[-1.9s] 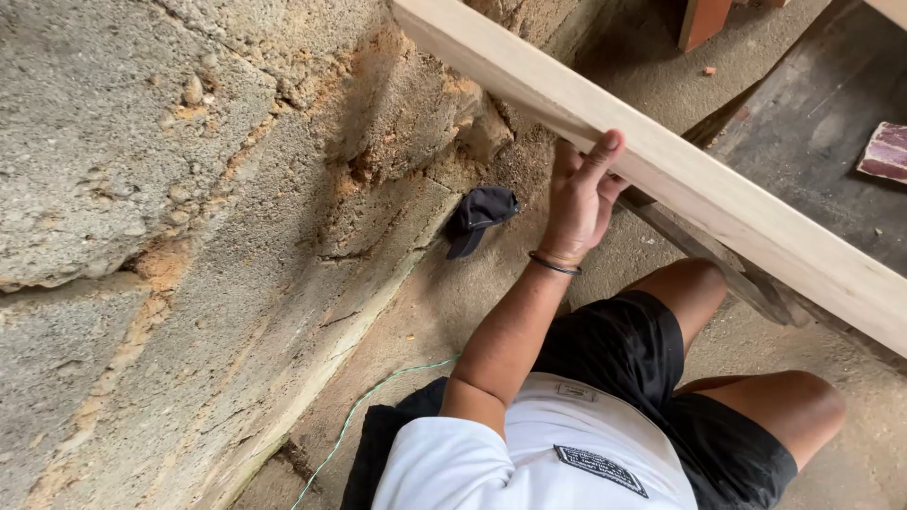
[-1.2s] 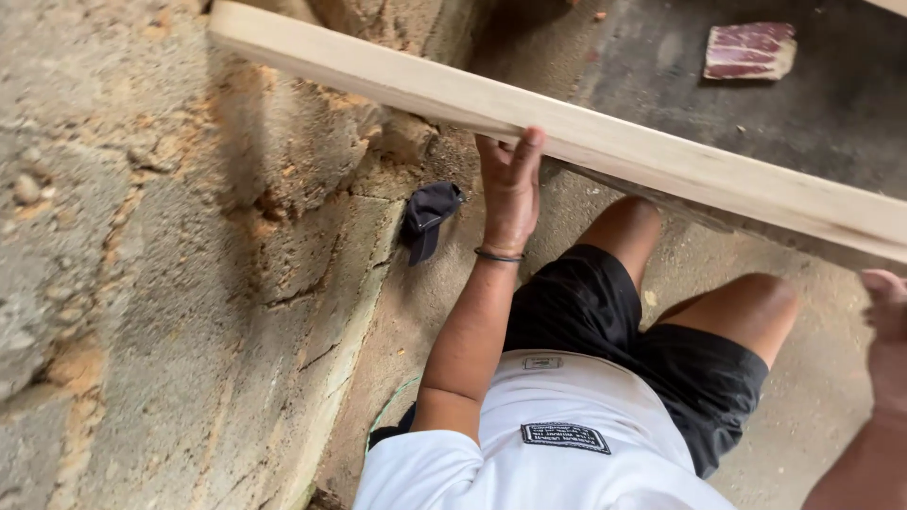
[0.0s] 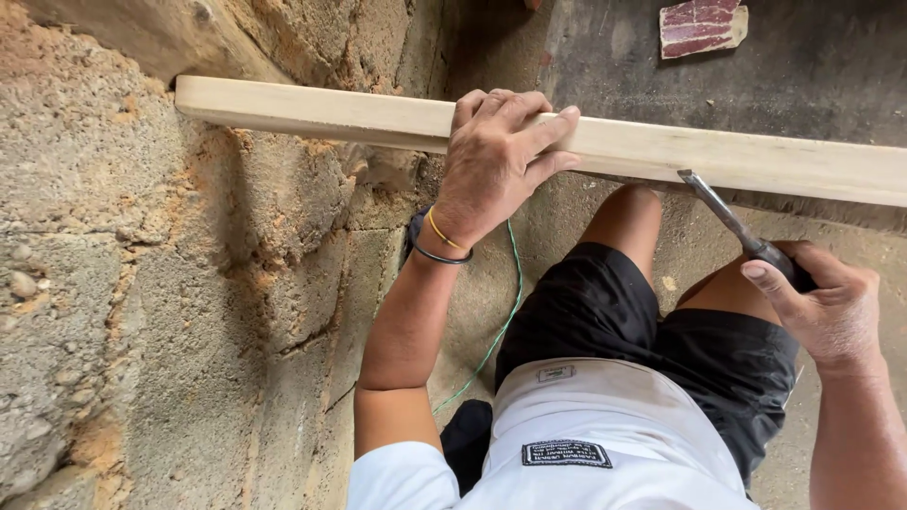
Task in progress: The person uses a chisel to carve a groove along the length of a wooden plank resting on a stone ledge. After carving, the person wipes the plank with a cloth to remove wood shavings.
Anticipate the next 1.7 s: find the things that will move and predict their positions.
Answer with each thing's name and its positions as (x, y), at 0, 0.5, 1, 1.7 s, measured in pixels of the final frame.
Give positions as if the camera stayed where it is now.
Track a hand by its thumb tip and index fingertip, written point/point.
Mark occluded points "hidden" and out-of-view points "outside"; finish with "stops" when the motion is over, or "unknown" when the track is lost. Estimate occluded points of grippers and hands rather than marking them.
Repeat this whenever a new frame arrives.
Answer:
long pale wooden plank: (588, 144) (672, 152) (710, 146) (710, 146)
dark-handled chisel: (748, 241) (777, 259) (758, 275) (651, 210)
left hand: (575, 158)/(575, 116) (638, 169)/(631, 120) (762, 273)/(746, 237) (621, 225)/(617, 216)
right hand: (749, 267)/(770, 254) (778, 289)/(799, 290) (752, 301)/(741, 278) (696, 191)/(683, 197)

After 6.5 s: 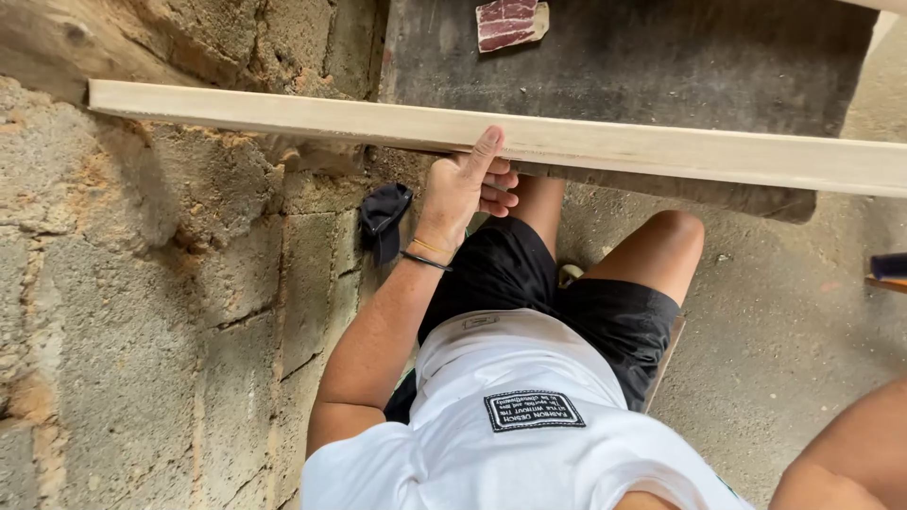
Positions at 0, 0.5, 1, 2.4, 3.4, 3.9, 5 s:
long pale wooden plank: (517, 139) (519, 135) (495, 153) stops
dark-handled chisel: hidden hidden (815, 345) (712, 229) (706, 220) (693, 219) (672, 218)
left hand: (499, 128)/(507, 170) (488, 126)/(506, 169) (625, 257)/(628, 220) (645, 179)/(643, 179) (639, 179)/(642, 178) (624, 175)/(627, 177) (608, 173)/(613, 179)

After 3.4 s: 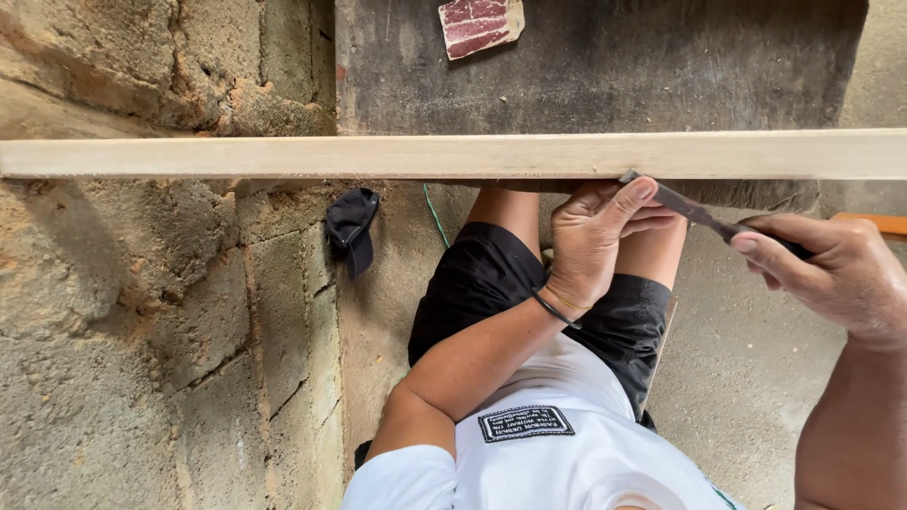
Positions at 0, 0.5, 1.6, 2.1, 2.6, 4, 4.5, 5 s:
dark-handled chisel: (720, 227) (707, 228) (686, 230) (684, 228) (664, 227) (621, 230) (615, 229) (559, 220)
left hand: (645, 190)/(647, 186) (629, 188)/(631, 188) (611, 187)/(617, 192) (610, 189)/(617, 192) (587, 190)/(592, 188) (549, 193)/(558, 196) (543, 191)/(556, 197) (482, 190)/(489, 194)
right hand: (742, 239)/(751, 263) (729, 237)/(739, 258) (708, 236)/(731, 271) (706, 238)/(719, 268) (686, 232)/(704, 264) (643, 241)/(664, 273) (637, 241)/(658, 272) (580, 238)/(587, 245)

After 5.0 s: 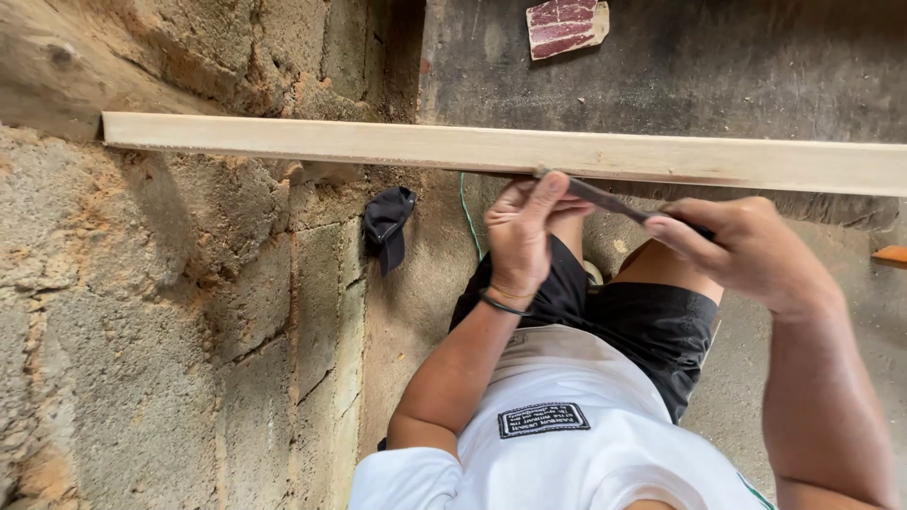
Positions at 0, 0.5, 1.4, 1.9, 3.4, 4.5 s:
dark-handled chisel: (635, 214) (701, 260) (765, 233) (754, 232) (782, 239) (722, 231)
left hand: (561, 179)/(566, 184) (501, 192)/(531, 236) (701, 193)/(711, 194) (687, 188)/(698, 193) (713, 190)/(718, 199) (650, 186)/(661, 193)
right hand: (655, 233)/(658, 242) (736, 305)/(722, 268) (795, 267)/(791, 254) (783, 261)/(781, 247) (814, 266)/(802, 258) (754, 260)/(739, 239)

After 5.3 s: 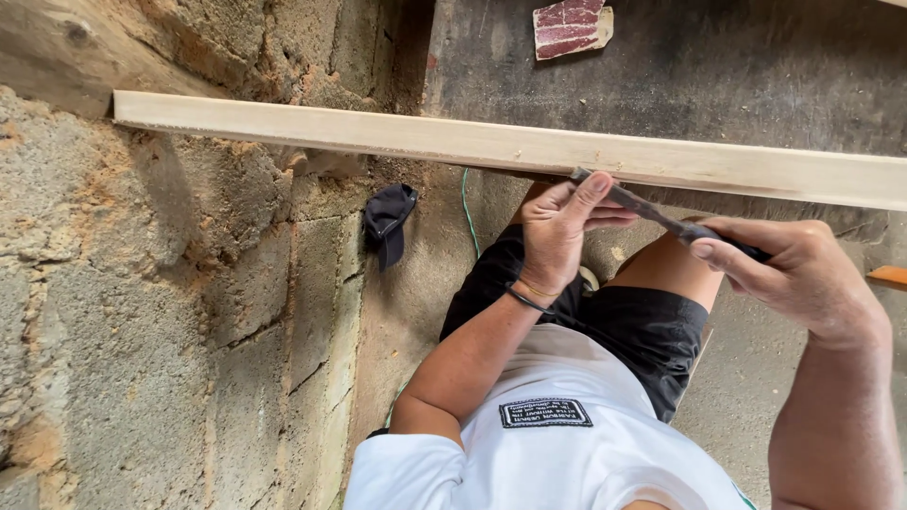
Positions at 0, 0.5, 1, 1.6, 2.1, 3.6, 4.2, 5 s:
dark-handled chisel: (670, 224) (684, 228) (668, 224) (639, 246) (835, 235) (599, 219) (602, 221) (563, 220)
left hand: (604, 181)/(616, 189) (617, 185)/(627, 191) (598, 185)/(609, 191) (528, 215)/(591, 223) (550, 212)/(512, 162) (530, 180)/(528, 176) (537, 180)/(535, 179) (490, 184)/(491, 184)
right hand: (701, 249)/(694, 240) (711, 255)/(704, 239) (694, 247)/(691, 239) (672, 279)/(662, 251) (840, 279)/(816, 259) (624, 253)/(617, 213) (628, 259)/(620, 218) (588, 253)/(578, 217)

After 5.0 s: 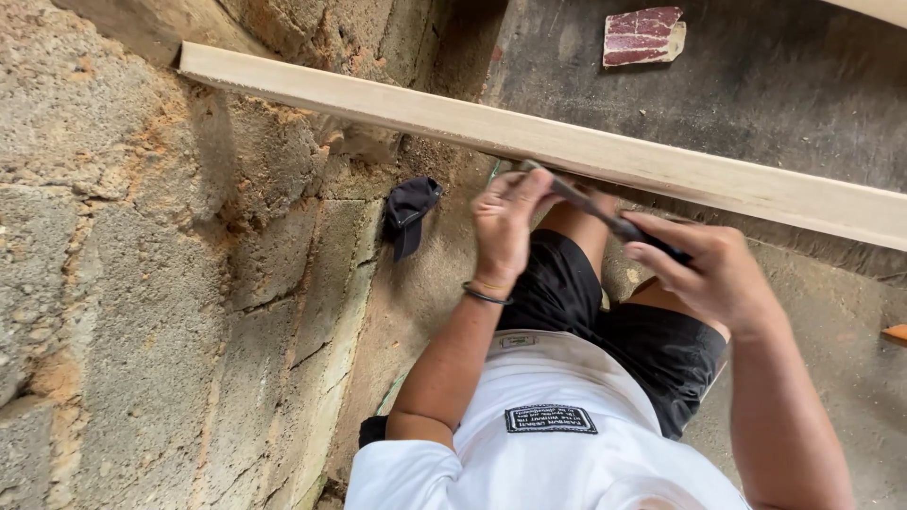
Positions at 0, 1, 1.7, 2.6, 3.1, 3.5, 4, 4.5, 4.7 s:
dark-handled chisel: (611, 221) (678, 237) (710, 238) (673, 223) (690, 235) (753, 247) (707, 227) (694, 225) (682, 220)
left hand: (542, 177)/(541, 177) (612, 182)/(612, 188) (643, 192)/(646, 189) (597, 183)/(598, 179) (621, 199)/(625, 192) (675, 204)/(679, 199) (626, 190)/(628, 190) (617, 190)/(620, 187) (603, 187)/(605, 180)
right hand: (632, 257)/(626, 220) (700, 269)/(689, 232) (732, 270)/(734, 249) (693, 249)/(694, 237) (709, 268)/(711, 247) (772, 274)/(779, 267) (731, 252)/(737, 253) (719, 251)/(729, 253) (702, 243)/(715, 247)

